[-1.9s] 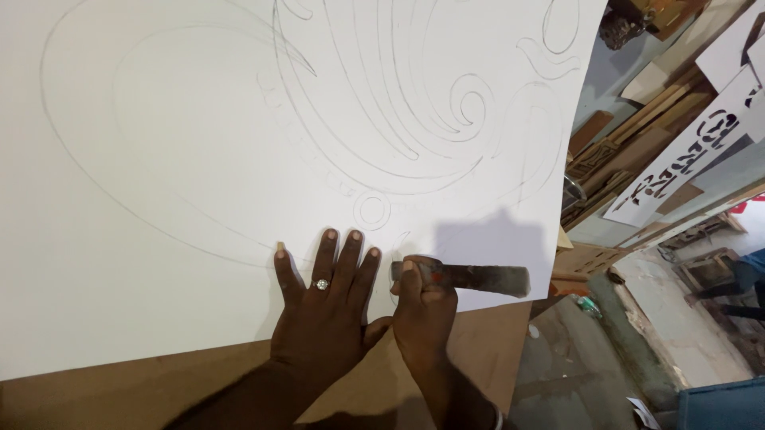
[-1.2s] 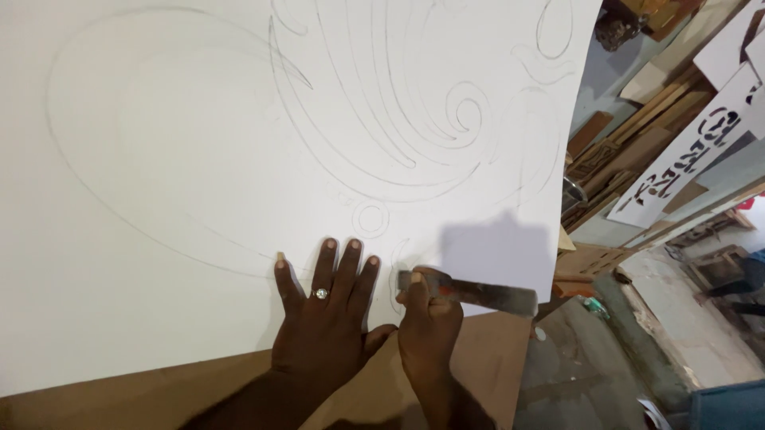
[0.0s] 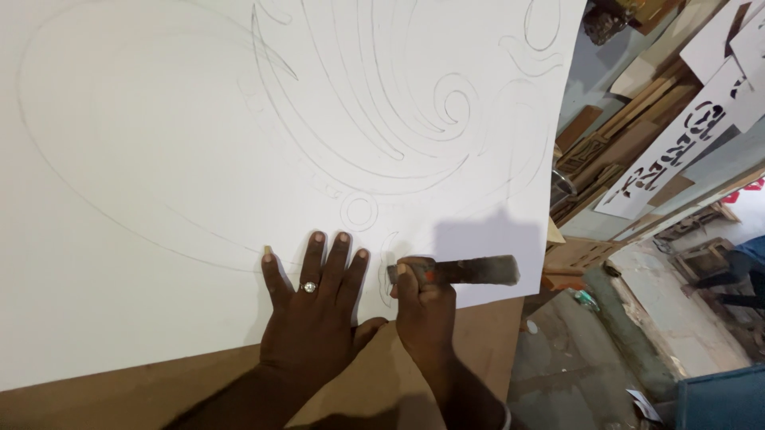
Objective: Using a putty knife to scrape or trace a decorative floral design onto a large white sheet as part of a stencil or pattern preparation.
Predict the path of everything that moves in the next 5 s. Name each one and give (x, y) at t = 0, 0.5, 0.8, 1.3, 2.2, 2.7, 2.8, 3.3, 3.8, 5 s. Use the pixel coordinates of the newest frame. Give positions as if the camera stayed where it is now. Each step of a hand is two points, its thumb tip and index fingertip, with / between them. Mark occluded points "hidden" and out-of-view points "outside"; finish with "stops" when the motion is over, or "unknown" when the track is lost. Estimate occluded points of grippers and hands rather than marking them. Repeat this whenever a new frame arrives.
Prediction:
metal putty knife with orange mark: (455, 271) (458, 278) (468, 274) (480, 300) (471, 298) (468, 280) (469, 271) (471, 253) (456, 243) (452, 227)
large white sheet with floral drawing: (273, 158) (273, 158) (273, 158) (273, 158) (297, 155) (332, 151) (336, 147) (338, 154) (333, 165) (333, 165)
left hand: (381, 323)/(362, 249) (378, 327)/(362, 252) (379, 313)/(361, 257) (396, 264)/(395, 250) (343, 341)/(336, 266) (334, 327)/(339, 242) (334, 318)/(342, 234) (327, 306)/(333, 213) (331, 302)/(332, 214) (337, 307)/(336, 213)
right hand: (406, 269)/(395, 272) (407, 268)/(401, 263) (411, 261)/(404, 255) (432, 275)/(429, 260) (425, 271)/(423, 255) (421, 253)/(420, 237) (422, 244)/(420, 229) (421, 244)/(412, 240) (409, 245)/(400, 246) (408, 243)/(400, 247)

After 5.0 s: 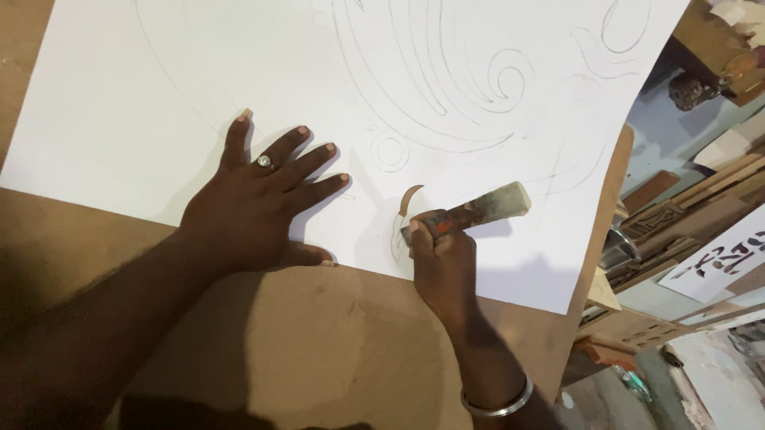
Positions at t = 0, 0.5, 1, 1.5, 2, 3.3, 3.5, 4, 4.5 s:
metal putty knife with orange mark: (467, 215) (477, 239) (471, 237) (469, 232) (464, 233) (469, 229) (469, 228) (468, 209) (459, 213)

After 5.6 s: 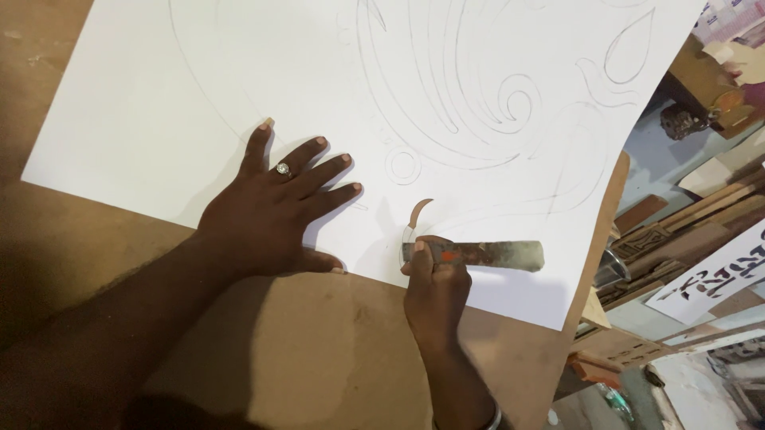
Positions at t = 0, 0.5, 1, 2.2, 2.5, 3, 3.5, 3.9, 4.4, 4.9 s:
metal putty knife with orange mark: (475, 253) (470, 248) (467, 249) (458, 258) (491, 272) (489, 273) (484, 269) (488, 263) (482, 262) (479, 263)
right hand: (422, 244)/(411, 251) (420, 246)/(412, 248) (418, 251)/(410, 255) (415, 271)/(421, 279) (424, 275)/(419, 274) (437, 258)/(426, 263) (435, 252)/(419, 263) (437, 251)/(423, 271) (430, 255)/(420, 270) (428, 259)/(416, 268)

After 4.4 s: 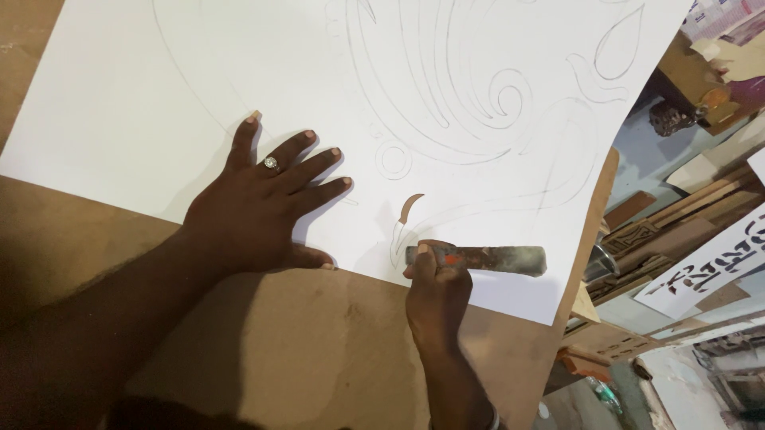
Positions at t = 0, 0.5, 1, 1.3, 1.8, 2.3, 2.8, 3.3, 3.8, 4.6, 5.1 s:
metal putty knife with orange mark: (476, 258) (472, 259) (466, 261) (463, 263) (481, 258) (477, 254) (473, 248) (465, 250) (473, 274) (470, 297) (488, 308)
small white paper cutout scrap: hidden hidden hidden hidden hidden hidden hidden hidden (397, 248) (394, 260) (409, 292)
left hand: (331, 269)/(347, 177) (329, 269)/(345, 176) (330, 270)/(347, 177) (329, 270)/(348, 178) (329, 271)/(347, 180) (329, 272)/(347, 180) (328, 269)/(347, 179) (328, 271)/(346, 178) (329, 272)/(347, 181) (374, 283)/(395, 232) (393, 293)/(397, 284)
right hand: (424, 251)/(414, 267) (422, 256)/(410, 266) (419, 265)/(411, 266) (416, 266)/(408, 270) (429, 246)/(415, 260) (425, 241)/(407, 269) (421, 242)/(409, 256) (415, 252)/(405, 265) (422, 263)/(414, 264) (410, 280)/(405, 273) (442, 288)/(436, 276)

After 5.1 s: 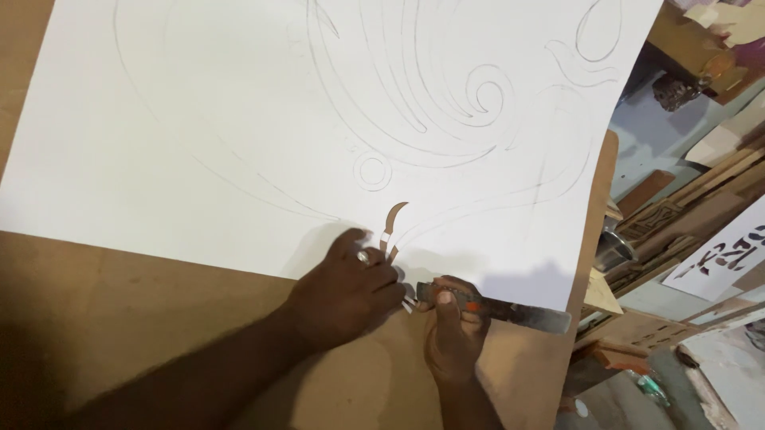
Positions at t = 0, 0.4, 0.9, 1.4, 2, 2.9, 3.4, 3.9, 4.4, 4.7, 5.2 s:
metal putty knife with orange mark: (493, 309) (498, 318) (540, 324) (462, 328) (459, 337) (550, 235) (542, 217) (539, 214) (539, 207) (539, 208) (534, 215)
large white sheet with floral drawing: (325, 134) (325, 134) (325, 134) (362, 115) (361, 113) (357, 139) stops
small white paper cutout scrap: (409, 303) (411, 352) hidden hidden hidden hidden hidden hidden hidden hidden hidden
left hand: (392, 306)/(396, 297) (388, 341)/(396, 332) (356, 281)/(357, 230) (346, 271)/(351, 221) (380, 252)/(384, 199) (391, 249)/(394, 195) (392, 249)/(393, 195) (393, 254)/(390, 196) (385, 248)/(391, 196) (383, 241)/(392, 194) (382, 238)/(392, 194)
right hand: (444, 295)/(437, 284) (454, 301)/(449, 290) (488, 284)/(484, 269) (472, 291)/(485, 261) (465, 300)/(477, 268) (500, 225)/(489, 232) (493, 209)/(481, 216) (490, 207)/(478, 215) (486, 205)/(476, 217) (486, 205)/(474, 219) (481, 210)/(471, 219)

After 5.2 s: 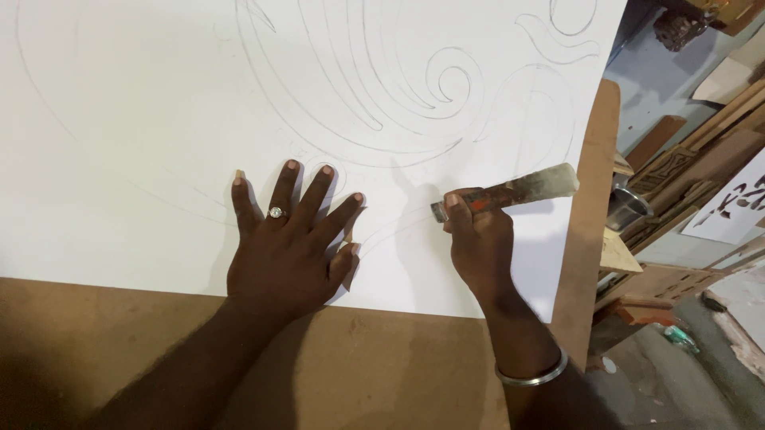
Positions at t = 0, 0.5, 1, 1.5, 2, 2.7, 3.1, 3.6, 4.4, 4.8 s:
metal putty knife with orange mark: (506, 195) (507, 195) (500, 185) (504, 180) (501, 181) (515, 188) (512, 190) (512, 191) (502, 169) (498, 166)

